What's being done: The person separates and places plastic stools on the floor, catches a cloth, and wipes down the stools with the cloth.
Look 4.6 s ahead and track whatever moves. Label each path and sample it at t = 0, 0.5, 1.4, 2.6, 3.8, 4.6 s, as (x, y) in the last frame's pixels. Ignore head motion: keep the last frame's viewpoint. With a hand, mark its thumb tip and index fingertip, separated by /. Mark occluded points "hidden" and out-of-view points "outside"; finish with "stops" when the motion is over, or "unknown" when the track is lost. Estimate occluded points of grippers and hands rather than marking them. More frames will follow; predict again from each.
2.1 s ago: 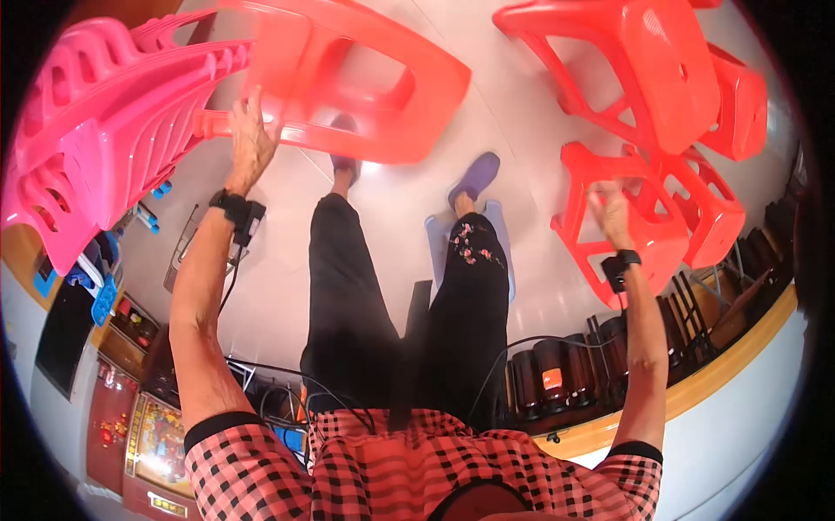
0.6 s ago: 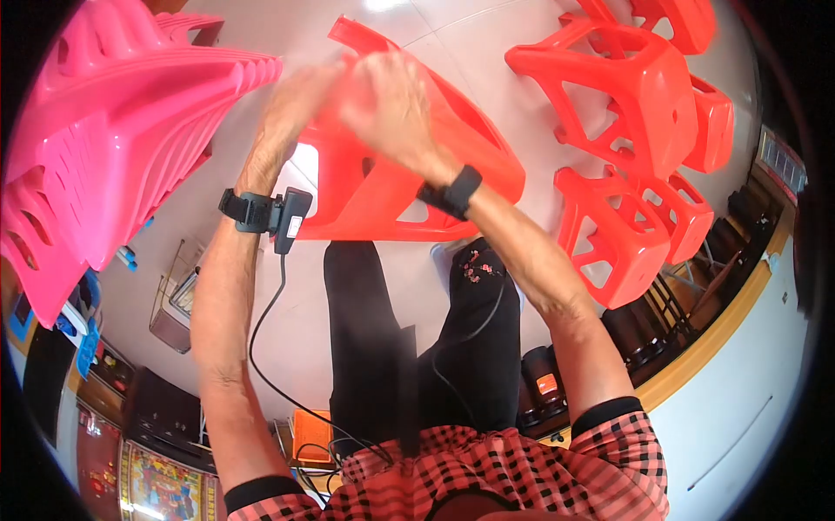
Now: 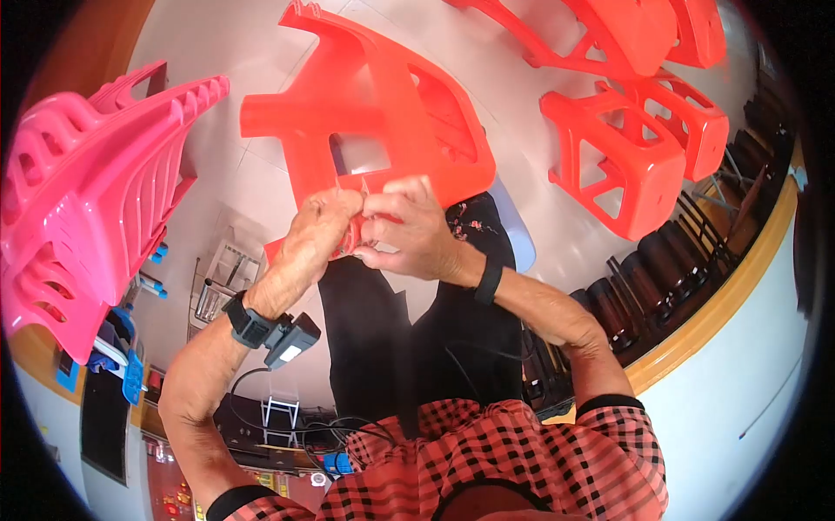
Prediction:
red plastic stool: (365, 130) (428, 135) (346, 118) (369, 201) (359, 223) (373, 228)
red plastic stool: (389, 124) (495, 137) (460, 106) (563, 319) (514, 392) (589, 427)
left hand: (354, 194)/(359, 219) (412, 239)/(404, 265) (297, 264)/(299, 263) (411, 255)/(416, 269) (417, 254)/(423, 272) (482, 265)/(473, 287)
right hand: (365, 246)/(376, 236) (422, 267)/(439, 267) (355, 28)/outside (415, 227)/(412, 216) (423, 258)/(426, 250) (504, 205)/(503, 199)

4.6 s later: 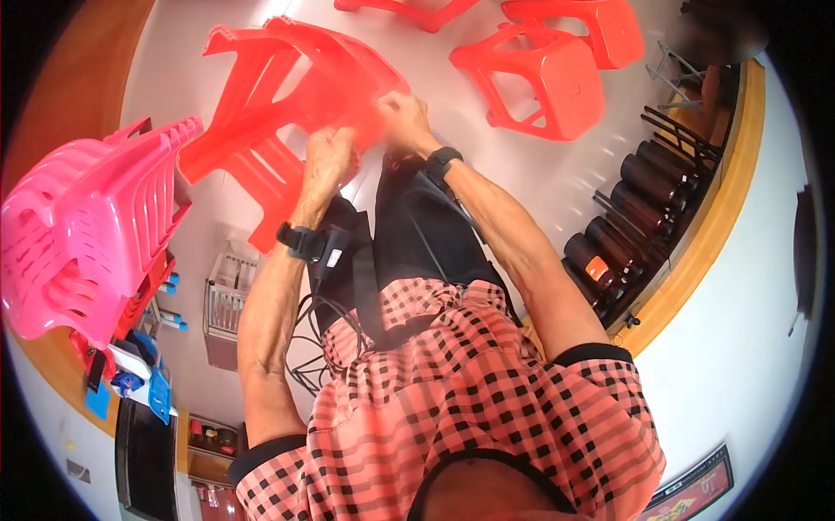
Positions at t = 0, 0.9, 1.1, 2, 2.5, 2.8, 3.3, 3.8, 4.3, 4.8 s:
red plastic stool: (280, 137) (201, 174) (171, 170) (130, 240) (127, 290) (105, 336) (145, 289) (160, 290) (141, 252) (159, 181)
red plastic stool: (320, 98) (281, 115) (266, 102) (326, 80) (323, 80) (254, 77) stops
left hand: (350, 132)/(354, 153) (212, 308)/(220, 307) (209, 334)/(211, 323) (188, 431)/(187, 406) (188, 416)/(184, 396) (194, 414)/(189, 388) (248, 405)/(241, 385) (290, 378)/(287, 366) (175, 335)/(192, 303) (177, 241)/(183, 232)
right hand: (382, 106)/(382, 104) (346, 71)/(338, 56) (354, 44)/(350, 36) (409, 43)/(416, 46) (409, 48)/(412, 55) (293, 74)/(276, 114) (199, 121)/(196, 126) (174, 239)/(167, 268) (194, 205)/(190, 219) (222, 150)/(212, 162)

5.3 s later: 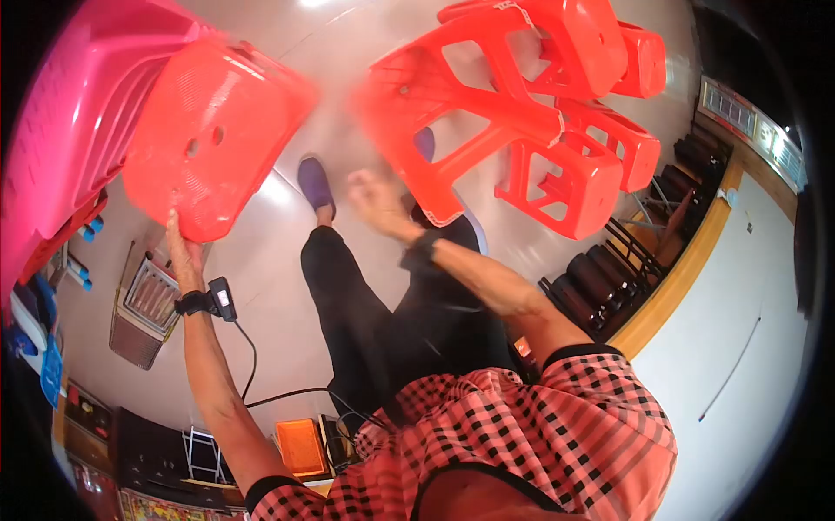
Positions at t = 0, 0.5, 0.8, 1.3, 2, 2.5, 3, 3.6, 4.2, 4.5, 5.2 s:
red plastic stool: (215, 137) (182, 137) stops
red plastic stool: (450, 107) (424, 106) (420, 77) (408, 90) (358, 122) (361, 103) (305, 87) (300, 79) (302, 60) stops
left hand: (171, 212)/(179, 200) (205, 253)/(208, 250) (271, 263)/(263, 255) (308, 212)/(275, 176) (379, 175)/(364, 174) (376, 94)/(362, 93) (372, 176)/(376, 164) (377, 213)/(374, 203) (368, 195)/(359, 189) (307, 186)/(301, 184) (325, 192)/(317, 187)
right hand: (344, 193)/(347, 184) (418, 215)/(407, 196) (399, 189)/(394, 178) (414, 85)/(413, 80) (437, 123)/(441, 118) (362, 177)/(373, 190) (419, 52)/(384, 71) (411, 36)/(394, 58) (450, 261)/(452, 262) (418, 276)/(413, 278) (413, 334)/(405, 339)

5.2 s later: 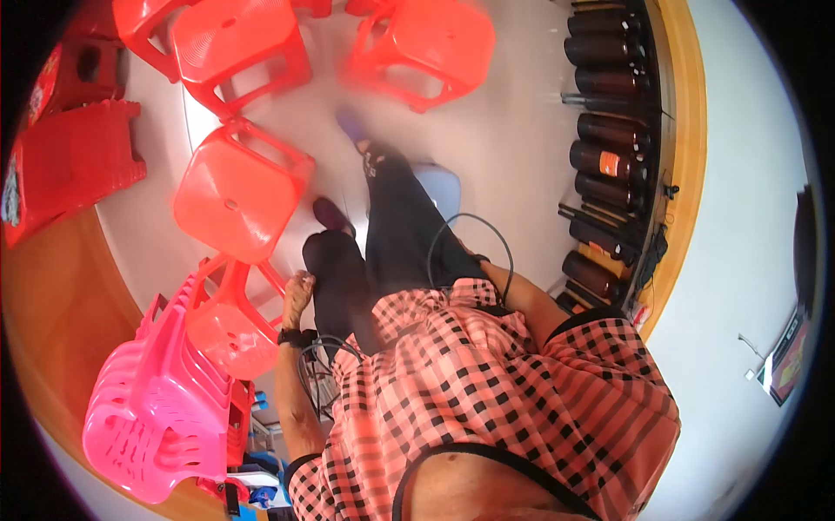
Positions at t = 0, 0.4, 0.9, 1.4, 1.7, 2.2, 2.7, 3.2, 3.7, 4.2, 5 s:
white checked cloth: hidden hidden hidden hidden hidden hidden (47, 220) (99, 246) (161, 270) (186, 211) (144, 192)
left hand: (310, 276)/(308, 275) (306, 271)/(305, 272) (305, 269)/(305, 267) (296, 268)/(298, 266) (248, 278)/(256, 280) (173, 263)/(179, 267) (183, 242)/(192, 248) (187, 242)/(198, 247) (167, 265)/(167, 249) (173, 236)/(179, 233) (215, 231)/(217, 231)
right hand: (491, 278)/(491, 287) (490, 248)/(489, 258) (438, 179)/(445, 186) (390, 105)/(392, 110) (316, 115)/(322, 120) (159, 160)/(165, 158) (30, 241)/(25, 240) (34, 257)/(33, 255) (145, 268)/(155, 264) (169, 213)/(180, 209) (128, 206)/(142, 206)

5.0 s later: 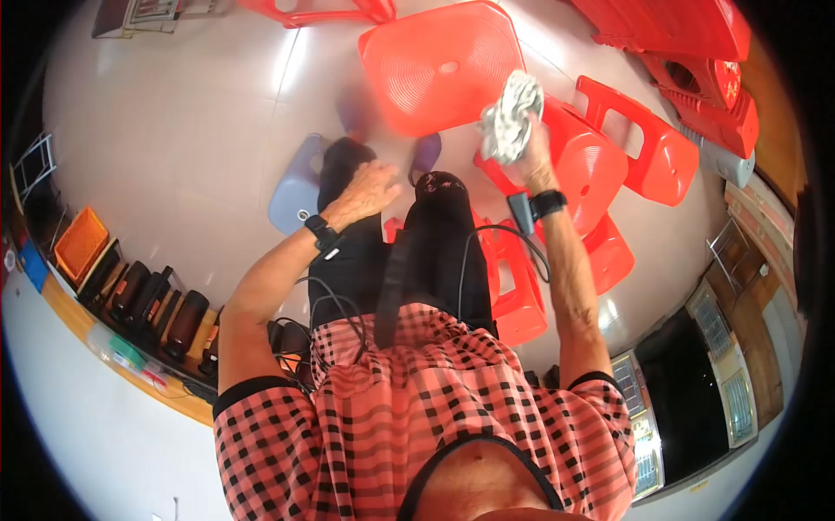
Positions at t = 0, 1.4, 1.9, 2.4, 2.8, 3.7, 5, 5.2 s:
white checked cloth: (511, 115) hidden hidden hidden hidden (541, 100) (572, 116) (576, 83)
left hand: (395, 189)/(392, 169) (449, 279)/(448, 279) unknown
right hand: (526, 109)/(504, 104) (565, 92)/(591, 90) unknown

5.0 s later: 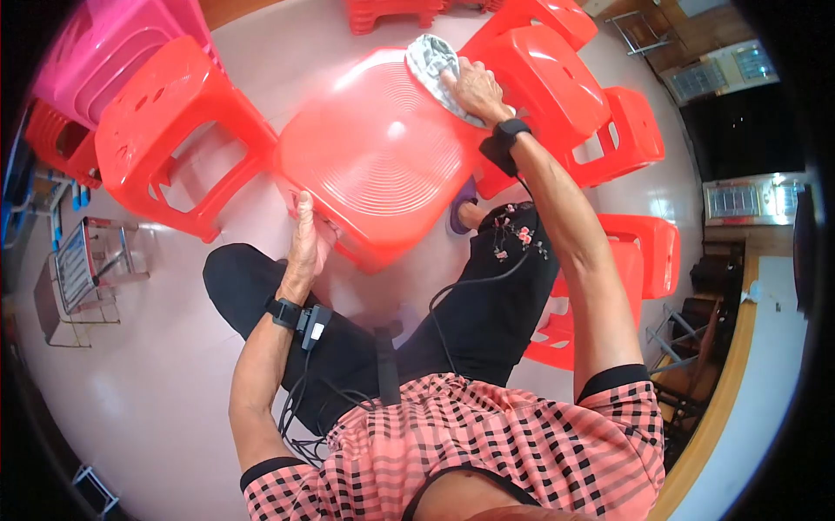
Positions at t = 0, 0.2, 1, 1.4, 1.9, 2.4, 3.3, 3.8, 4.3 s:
white checked cloth: (437, 72) (396, 53) (320, 184) (383, 187) (406, 64) (391, 222) (472, 106) (456, 168) (379, 268)
left hand: (298, 194)/(330, 184) (298, 193)/(326, 182) (250, 200)/(290, 172) (292, 189)/(312, 178) (296, 191)/(315, 183) (288, 193)/(306, 186) (372, 171)/(370, 139) (373, 176)/(373, 143) (380, 165)/(374, 141)
right hand: (441, 76)/(459, 65) (391, 55)/(408, 38) (322, 237)/(311, 215) (392, 205)/(386, 172) (398, 76)/(400, 55) (392, 266)/(396, 243) (488, 105)/(483, 102) (454, 169)/(450, 179) (393, 240)/(390, 246)

